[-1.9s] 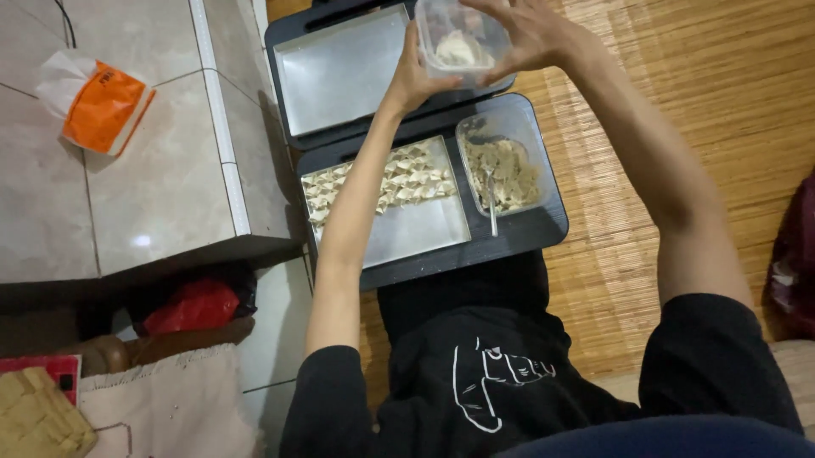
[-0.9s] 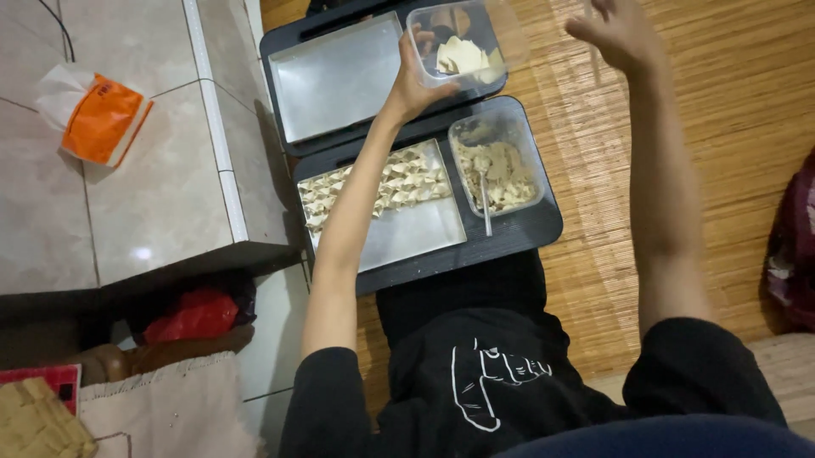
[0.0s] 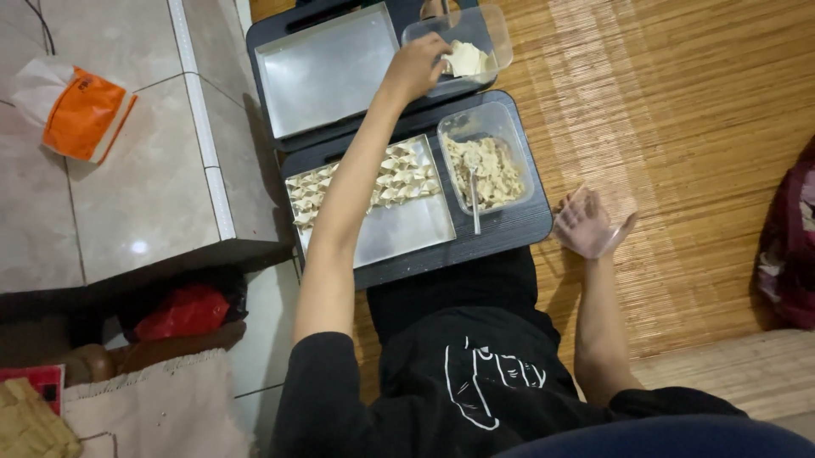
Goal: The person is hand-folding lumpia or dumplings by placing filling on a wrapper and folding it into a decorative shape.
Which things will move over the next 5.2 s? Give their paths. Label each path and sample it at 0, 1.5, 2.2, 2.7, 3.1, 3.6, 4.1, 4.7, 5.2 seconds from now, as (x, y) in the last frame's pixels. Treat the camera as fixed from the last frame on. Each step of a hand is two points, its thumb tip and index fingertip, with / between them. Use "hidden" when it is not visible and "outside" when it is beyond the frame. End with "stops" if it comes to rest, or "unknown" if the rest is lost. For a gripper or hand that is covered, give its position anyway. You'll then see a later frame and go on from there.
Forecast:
clear plastic lid: (591, 223) (587, 217) (588, 218) (588, 218) (588, 221) (590, 219) (590, 219) (592, 220) (616, 101)
left hand: (445, 61)/(449, 53) (455, 71)/(462, 50) (457, 62)/(463, 46) (447, 34)/(457, 23) (441, 38)/(454, 23) (462, 70)/(476, 45) (473, 58)/(472, 51) (458, 14)/(459, 14) (389, 185)/(392, 170)
right hand: (640, 210)/(593, 184) (629, 207)/(587, 191) (629, 209)/(585, 190) (629, 211)/(585, 189) (629, 214)/(583, 186) (627, 211)/(585, 189) (630, 211)/(589, 194) (633, 210)/(591, 192) (592, 130)/(616, 77)

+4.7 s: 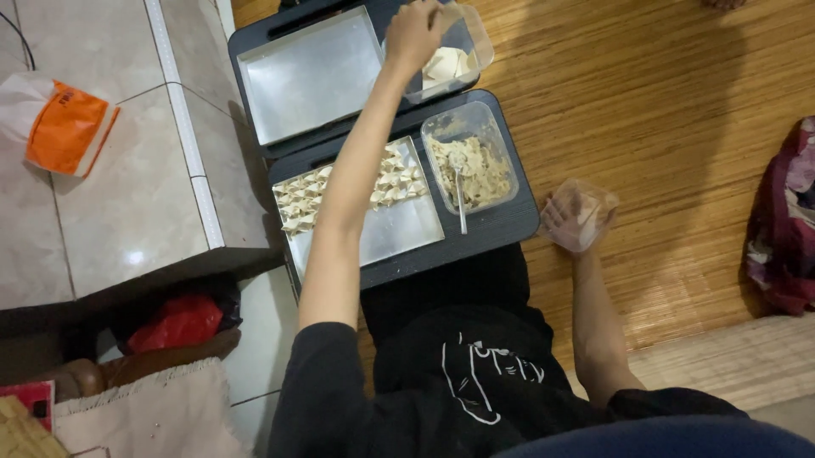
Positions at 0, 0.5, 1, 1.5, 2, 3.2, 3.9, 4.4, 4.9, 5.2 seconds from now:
clear plastic lid: (579, 216) (597, 99) (428, 43) (429, 37) (422, 33) (428, 37) (424, 40) (412, 62) stops
metal fork: (460, 197) (460, 197) (460, 197) (460, 197) (460, 197) (460, 197) (460, 197) (460, 197) (460, 197) (439, 187)
small stack of square wrappers: hidden (389, 197) (418, 219) (419, 211) (426, 211) stops
left hand: (436, 17)/(438, 17) (374, 191)/(377, 175) (404, 217)/(409, 202) (417, 222)/(415, 200) stops
right hand: (619, 205)/(577, 189) (574, 128)/(596, 75) (451, 87)/(417, 17) (438, 82)/(408, 18) (432, 80)/(401, 12) (428, 87)/(404, 20) (417, 88)/(401, 25) (441, 88)/(428, 48) (460, 223)/(446, 204) (457, 201)/(448, 197)

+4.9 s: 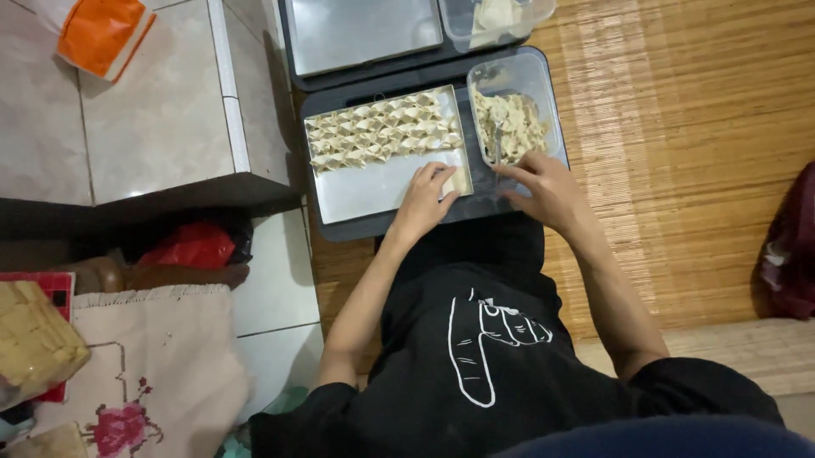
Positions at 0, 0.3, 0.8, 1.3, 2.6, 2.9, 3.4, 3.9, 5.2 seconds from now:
metal fork: (498, 146) (499, 143) (522, 101) (533, 86) (541, 85) (556, 84) (558, 98) (547, 103) (548, 105)
single square dumpling wrapper: hidden hidden hidden hidden (436, 147) (437, 139) (457, 182) stops
left hand: (456, 193)/(456, 169) (457, 191)/(458, 167) (459, 192)/(451, 172) (451, 182)/(450, 176) (426, 145)/(437, 147) (428, 140)/(431, 128) (459, 189)/(463, 166) (464, 194)/(466, 165) (456, 174)/(468, 166)
right hand: (505, 192)/(495, 169) (504, 168)/(496, 163) (529, 101)/(526, 98) (546, 82)/(546, 80) (568, 76)/(575, 72) (587, 79)/(592, 75) (586, 93)/(593, 91) (581, 96)/(585, 95) (580, 97)/(584, 95)

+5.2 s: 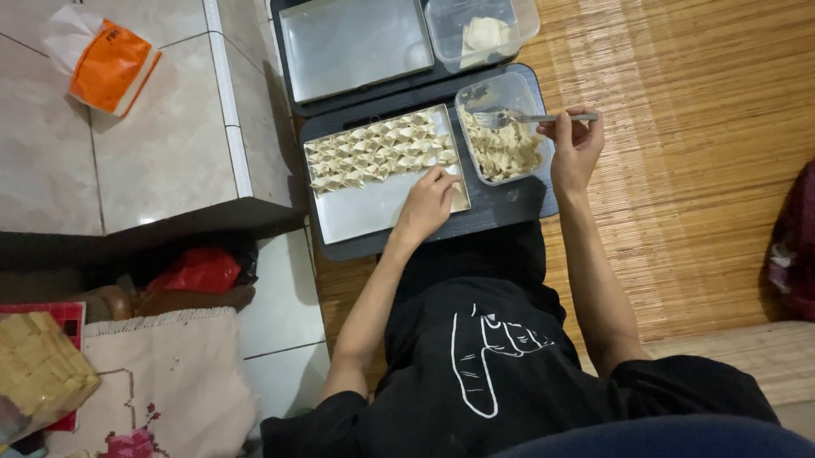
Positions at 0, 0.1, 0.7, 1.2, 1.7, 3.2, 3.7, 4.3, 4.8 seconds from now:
metal fork: (535, 118) (535, 115) (524, 109) (497, 130) (499, 138) (518, 101) (522, 101) (515, 120) (510, 136)
single square dumpling wrapper: (456, 193) (447, 182) (432, 140) (437, 144) (443, 153) (448, 146) (451, 147) (435, 141) (437, 145)
left hand: (449, 189)/(461, 181) (443, 186)/(454, 179) (419, 146)/(409, 120) (416, 147)/(416, 112) (424, 154)/(428, 117) (441, 155)/(435, 124) (445, 155)/(438, 124) (413, 142)/(419, 110) (420, 150)/(421, 110)
right hand: (564, 110)/(569, 107) (568, 109)/(572, 106) (566, 109)/(559, 106) (541, 126)/(536, 121) (537, 127)/(535, 120) (535, 92)/(539, 88) (546, 89)/(553, 84) (565, 120)/(556, 117) (555, 132)/(550, 128)

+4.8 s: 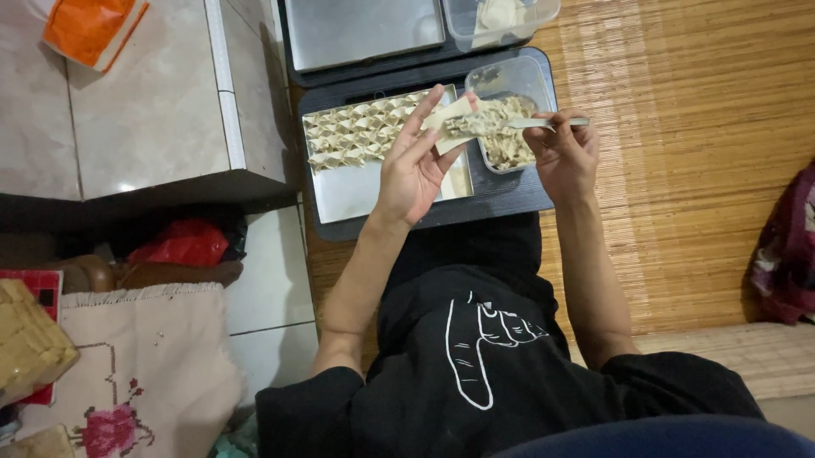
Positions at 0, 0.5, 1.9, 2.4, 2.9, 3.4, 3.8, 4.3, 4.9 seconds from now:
metal fork: (521, 123) (534, 123) (528, 89) (543, 85) (528, 90) (546, 87) (530, 106) (519, 117) (552, 107)
single square dumpling wrapper: (451, 126) (452, 127) (458, 118) (457, 117) (459, 118) (458, 116) (452, 110) (456, 115) (440, 117)
left hand: (432, 130)/(437, 87) (431, 131)/(432, 89) (452, 122)/(444, 93) (450, 122)/(444, 94) (455, 120)/(446, 93) (452, 119)/(445, 91) (433, 115)/(435, 82) (443, 129)/(442, 83) (433, 133)/(425, 83)
right hand: (568, 122)/(563, 117) (580, 121)/(575, 116) (544, 81)/(544, 77) (571, 77)/(568, 74) (541, 86)/(540, 79) (574, 78)/(571, 76) (573, 105)/(565, 105) (559, 119)/(558, 114) (590, 115)/(588, 108)

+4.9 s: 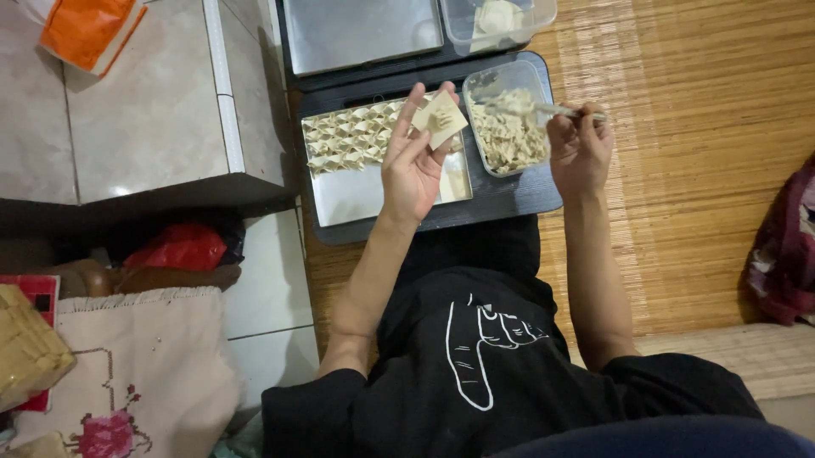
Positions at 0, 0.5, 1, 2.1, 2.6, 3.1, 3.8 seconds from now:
metal fork: (550, 109) (543, 117) (531, 128) (544, 134) stops
single square dumpling wrapper: (439, 120) (434, 132) (432, 141) (451, 150) (444, 142) (446, 145) (433, 158)
left hand: (432, 135)/(424, 86) (429, 161)/(405, 90) (440, 161)/(395, 105) (457, 166)/(397, 114) (443, 155)/(390, 108) (448, 154)/(395, 106) (436, 165)/(387, 124)
right hand: (588, 116)/(586, 110) (560, 124)/(560, 121) (540, 130)/(540, 124) (466, 140)/(469, 136) (530, 257)/(570, 283) (521, 240)/(549, 262) (507, 251)/(527, 272)

